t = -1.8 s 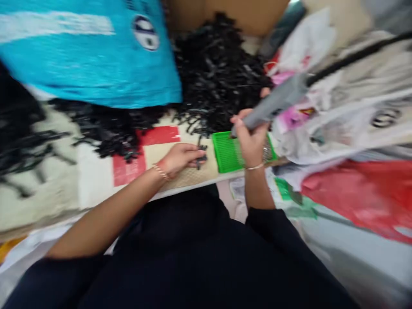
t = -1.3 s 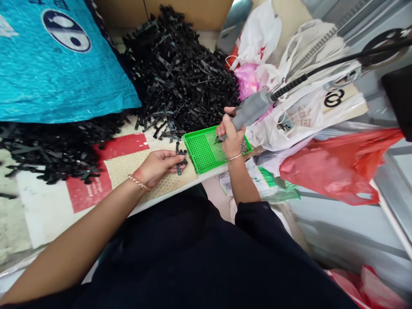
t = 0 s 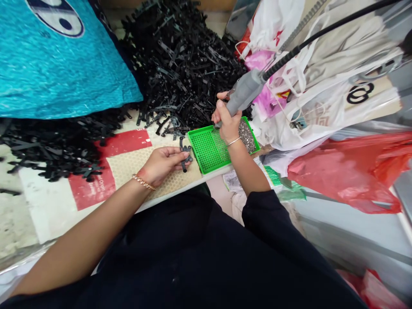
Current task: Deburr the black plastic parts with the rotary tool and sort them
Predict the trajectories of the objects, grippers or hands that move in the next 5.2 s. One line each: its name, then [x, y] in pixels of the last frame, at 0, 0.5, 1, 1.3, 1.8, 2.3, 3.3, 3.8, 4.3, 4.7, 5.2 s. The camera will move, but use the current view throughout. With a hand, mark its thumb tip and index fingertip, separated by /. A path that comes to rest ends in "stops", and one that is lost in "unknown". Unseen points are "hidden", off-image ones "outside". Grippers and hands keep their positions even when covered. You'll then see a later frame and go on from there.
gray corded rotary tool: [242, 94] [241, 92] [241, 92] [244, 95] [245, 94] [243, 95] [241, 92] [234, 105] [231, 106] stops
black plastic linkage assembly: [185, 156] [181, 152] [185, 153] [174, 151] [164, 148] [183, 156] [186, 157] stops
left hand: [195, 154]/[188, 155] [189, 147]/[182, 150] [196, 153]/[189, 154] [183, 146]/[176, 148] [171, 142]/[163, 144] [190, 155]/[185, 158] [196, 155]/[190, 158] stops
right hand: [218, 103]/[212, 95] [215, 101]/[211, 96] [215, 101]/[212, 96] [218, 103]/[216, 97] [218, 102]/[218, 98] [217, 102]/[218, 98] [218, 98]/[220, 96] [197, 111]/[197, 106] [196, 113]/[198, 110] stops

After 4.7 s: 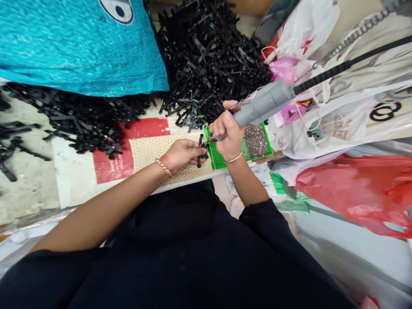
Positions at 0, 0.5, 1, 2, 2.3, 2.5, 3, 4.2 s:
gray corded rotary tool: [259, 106] [258, 108] [252, 110] [269, 95] [264, 95] [263, 94] [262, 94] [256, 118]
left hand: [214, 151]/[205, 153] [215, 150]/[205, 152] [212, 152]/[205, 154] [207, 146]/[203, 149] stops
right hand: [224, 108]/[223, 106] [224, 109]/[220, 107] [218, 114]/[217, 111] [250, 91]/[244, 94] [242, 96]/[240, 96] [240, 96]/[239, 96] [238, 99]/[237, 98] [219, 120]/[218, 117]

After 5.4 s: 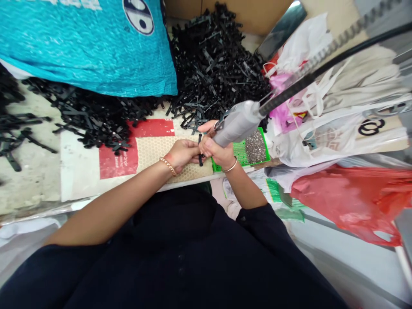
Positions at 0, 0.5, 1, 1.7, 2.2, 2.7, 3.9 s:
gray corded rotary tool: hidden [271, 103] [264, 105] [272, 108] [253, 114] [252, 117] [240, 141]

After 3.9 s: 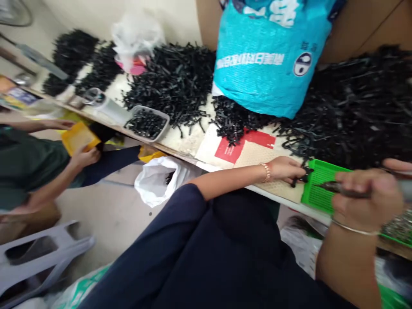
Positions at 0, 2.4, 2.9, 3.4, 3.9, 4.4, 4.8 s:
left hand: [306, 178]/[305, 176] [127, 123]/[113, 118] [123, 123]/[115, 113] [122, 124]/[116, 112] [125, 127]/[120, 115] [112, 127]/[107, 117] [118, 126]/[113, 117]

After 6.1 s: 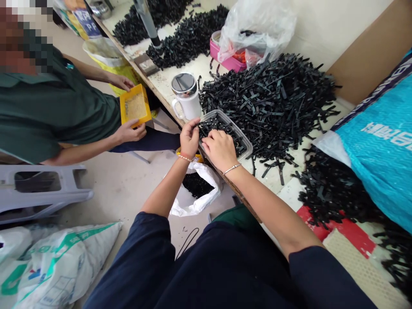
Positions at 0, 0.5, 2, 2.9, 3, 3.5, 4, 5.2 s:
short black plastic link: [199, 124] [199, 122] [312, 228] outside outside outside [378, 273] outside
black plastic strip: hidden hidden hidden outside outside outside [387, 292] outside
left hand: [197, 126]/[199, 120] [197, 124]/[198, 119] [306, 242]/[310, 226] outside outside outside [401, 294]/[359, 275] outside
right hand: [204, 143]/[203, 142] [215, 152]/[208, 141] outside outside outside outside/[381, 302] outside/[411, 278] outside/[371, 284]

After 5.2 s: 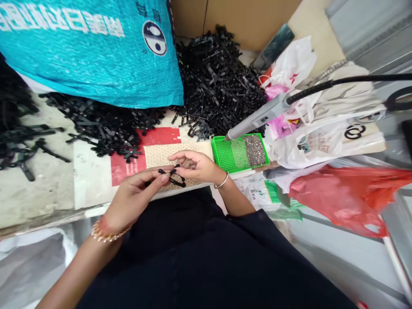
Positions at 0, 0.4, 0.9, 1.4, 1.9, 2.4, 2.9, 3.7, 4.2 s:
short black plastic link: [165, 173] [173, 169] [172, 173] [171, 172] [172, 171] [167, 167] [163, 164] [164, 166] [146, 164]
black plastic strip: [177, 181] [184, 179] [179, 188] [177, 189] [178, 186] [175, 183] [169, 181] [154, 169] [134, 166]
black plastic strip: [176, 167] [179, 160] [172, 161] [170, 160] [170, 160] [171, 157] [170, 155] [182, 166] [163, 166]
left hand: [171, 176]/[172, 178] [180, 174]/[179, 175] [176, 180]/[177, 183] [175, 181]/[176, 184] [176, 177]/[175, 181] [173, 172]/[172, 178] [167, 169]/[154, 160] [168, 175]/[163, 163] [143, 176]/[154, 172]
right hand: [173, 172]/[168, 159] [179, 168]/[175, 153] [171, 164]/[170, 154] [170, 161]/[169, 155] [171, 163]/[170, 154] [168, 166]/[168, 153] [167, 160]/[170, 152] [174, 174]/[178, 161] [155, 177]/[164, 157]

